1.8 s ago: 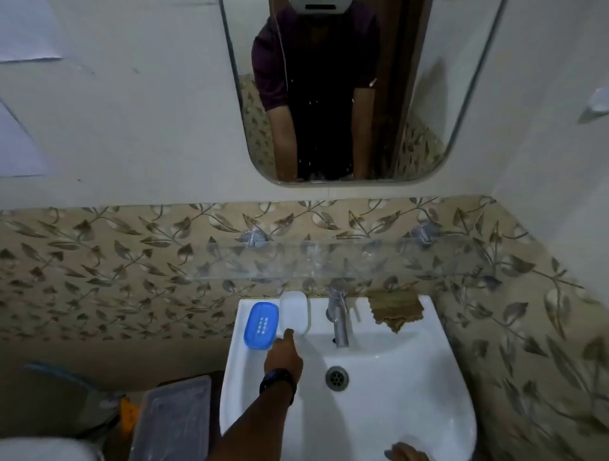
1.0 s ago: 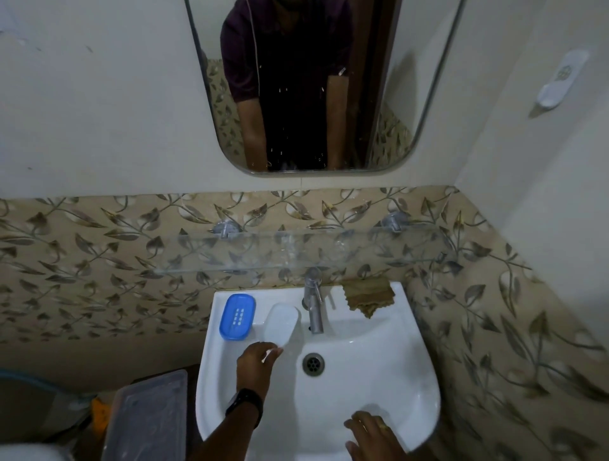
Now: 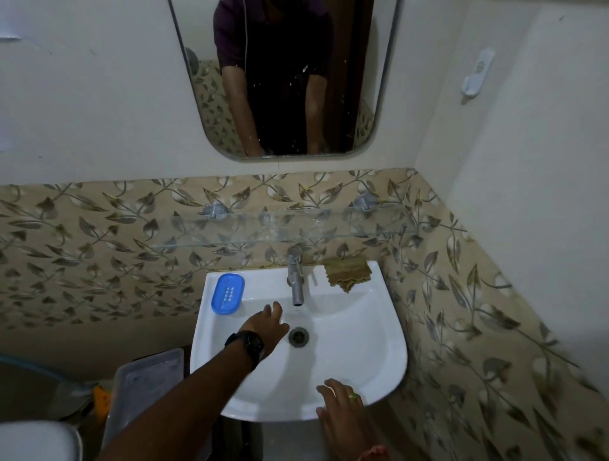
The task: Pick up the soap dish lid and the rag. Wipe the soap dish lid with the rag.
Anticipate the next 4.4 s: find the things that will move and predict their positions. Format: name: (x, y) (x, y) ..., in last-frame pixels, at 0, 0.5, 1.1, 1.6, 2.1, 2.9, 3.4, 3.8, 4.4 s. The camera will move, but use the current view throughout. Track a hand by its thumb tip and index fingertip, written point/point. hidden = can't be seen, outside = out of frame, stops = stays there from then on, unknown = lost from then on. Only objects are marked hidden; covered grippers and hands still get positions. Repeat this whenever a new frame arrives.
white soap dish lid: (282, 335) (285, 329) (286, 328) (280, 325) (289, 331) (288, 323) (297, 320) (286, 308) (287, 304)
olive-brown rag: (347, 273) (347, 273) (345, 273) (337, 301) (296, 305) (297, 302) (308, 289) (296, 299) (295, 289)
left hand: (268, 336)/(282, 321) (289, 332)/(277, 322) (293, 341)/(275, 330) (293, 338)/(275, 308) (286, 282)/(312, 286) (280, 275)/(303, 272) (290, 275)/(306, 267) (273, 275)/(304, 277) (280, 264)/(301, 265)
right hand: (316, 422)/(314, 398) (356, 317)/(352, 289) (353, 295)/(351, 288) (348, 296)/(343, 293) (287, 295)/(282, 287) (287, 315)/(279, 317) (295, 290)/(292, 281) (292, 300)/(292, 310) (295, 288)/(289, 292)

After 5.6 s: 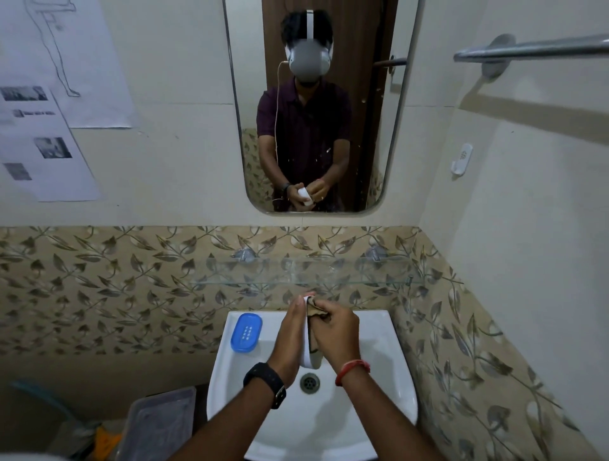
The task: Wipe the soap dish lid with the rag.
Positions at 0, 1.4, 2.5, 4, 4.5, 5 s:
white soap dish lid: (308, 335) (298, 321) (280, 334) hidden (284, 359) (287, 358)
olive-brown rag: (315, 314) (316, 370) (287, 312) (278, 321) (283, 318) (287, 320)
left hand: (302, 297)/(320, 301) (283, 284)/(298, 288) (269, 296)/(293, 304) unknown
right hand: (311, 314)/(302, 303) (301, 348)/(301, 358) (301, 308)/(288, 298) (286, 344)/(276, 318) (302, 331)/(285, 306) (299, 324)/(287, 300)

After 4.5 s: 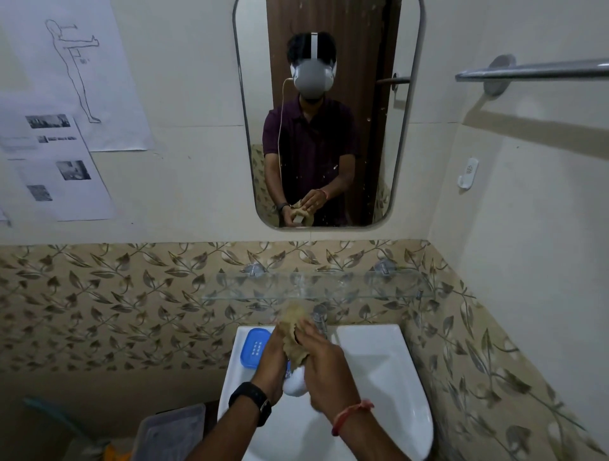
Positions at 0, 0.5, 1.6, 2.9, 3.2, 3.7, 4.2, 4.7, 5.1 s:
white soap dish lid: (295, 376) (299, 375) (309, 311) (332, 320) (324, 326) (330, 341) (332, 324) (325, 332) (319, 338)
olive-brown rag: (294, 335) (298, 336) (332, 343) (353, 352) (342, 330) (343, 327) (330, 335) (343, 322) (338, 330)
left hand: (286, 328)/(305, 334) (288, 326)/(305, 335) (280, 313)/(295, 303) (335, 343)/(339, 336) (325, 341)/(335, 338) (326, 348)/(337, 342) (322, 343)/(335, 343) (314, 338)/(327, 341) (309, 343)/(320, 348)
right hand: (313, 348)/(296, 322) (310, 340)/(298, 316) (335, 333)/(341, 313) (347, 344)/(341, 330) (348, 350)/(338, 318) (352, 348)/(336, 320) (346, 358)/(327, 323) (357, 343)/(339, 310) (348, 352)/(328, 323)

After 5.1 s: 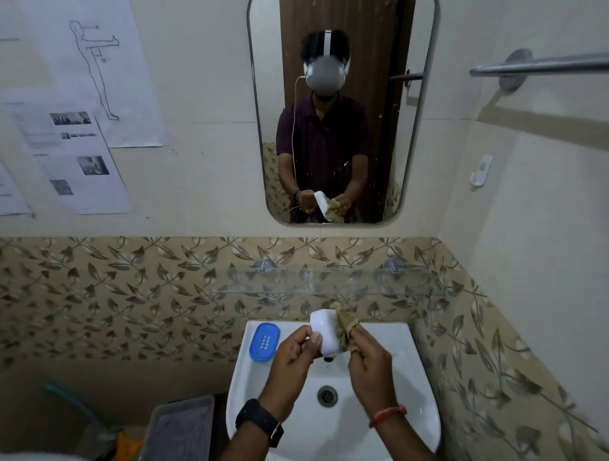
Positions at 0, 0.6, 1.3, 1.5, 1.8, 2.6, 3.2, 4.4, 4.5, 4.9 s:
white soap dish lid: (326, 332) (320, 326) (320, 321) (315, 318) (315, 315) (316, 326) (314, 331) (301, 330) (293, 327) (294, 324)
olive-brown rag: (345, 325) (337, 326) (342, 342) (321, 367) (321, 365) (341, 336) (336, 343) (329, 355) (315, 362) (311, 374)
left hand: (316, 337)/(328, 342) (316, 332)/(328, 332) (312, 340)/(320, 342) (308, 342)/(318, 346) (308, 334)/(310, 346) (315, 350)/(314, 361) (286, 383)/(309, 378) (305, 314)/(287, 303) (285, 299)/(279, 297) (267, 282)/(282, 285)
right hand: (356, 347)/(336, 317) (355, 352)/(337, 322) (343, 340)/(340, 319) (324, 359)/(319, 336) (322, 354)/(317, 334) (349, 329)/(348, 310) (342, 348)/(336, 326) (326, 330)/(331, 326) (320, 342)/(324, 333) (320, 337)/(314, 334)

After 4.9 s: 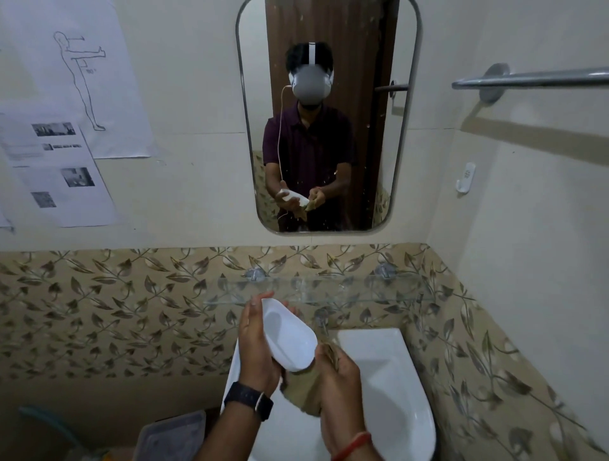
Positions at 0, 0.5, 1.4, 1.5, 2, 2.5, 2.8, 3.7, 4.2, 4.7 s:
white soap dish lid: (288, 335) (295, 343) (293, 353) (293, 354) (290, 346) (299, 363) (304, 378) (302, 380) (292, 380) hidden
olive-brown rag: (306, 385) (323, 385) (306, 345) (305, 342) (288, 364) (305, 378) (317, 385) (314, 409) (307, 391) hidden
left hand: (260, 293)/(275, 296) (257, 314)/(291, 306) (276, 310)/(312, 314) (279, 312)/(315, 318) (271, 312)/(304, 321) (295, 316)/(317, 328) (296, 327)/(327, 342) (300, 329)/(317, 341) (280, 333)/(300, 351) unknown
right hand: (315, 346)/(309, 344) (325, 350)/(315, 349) (306, 356)/(297, 335) (300, 343)/(293, 323) (292, 371)/(272, 356) (302, 378)/(281, 351) (323, 385)/(303, 364) (298, 401)/(293, 396) (305, 382)/(294, 384) unknown

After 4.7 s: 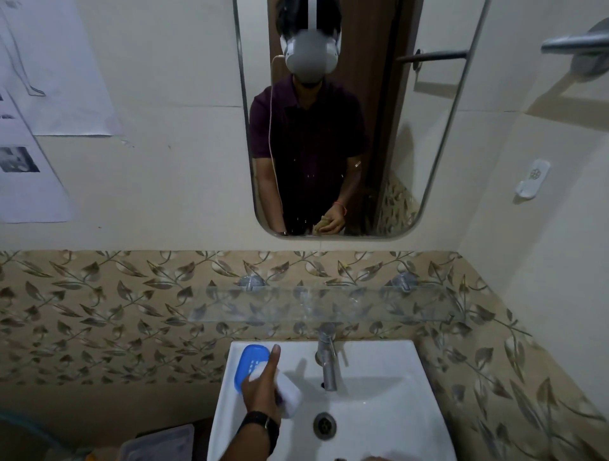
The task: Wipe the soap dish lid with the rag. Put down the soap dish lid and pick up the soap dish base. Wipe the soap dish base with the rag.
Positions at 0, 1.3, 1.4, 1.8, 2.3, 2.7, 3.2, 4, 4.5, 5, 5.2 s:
blue soap dish base: (250, 366) (250, 366) (250, 366) (259, 368) (277, 371) (301, 375) (325, 379) (310, 361) (309, 369) (312, 345) (316, 339)
olive-brown rag: hidden hidden hidden hidden hidden (325, 385) (328, 408) (319, 386) (323, 342) (327, 335) (317, 352)

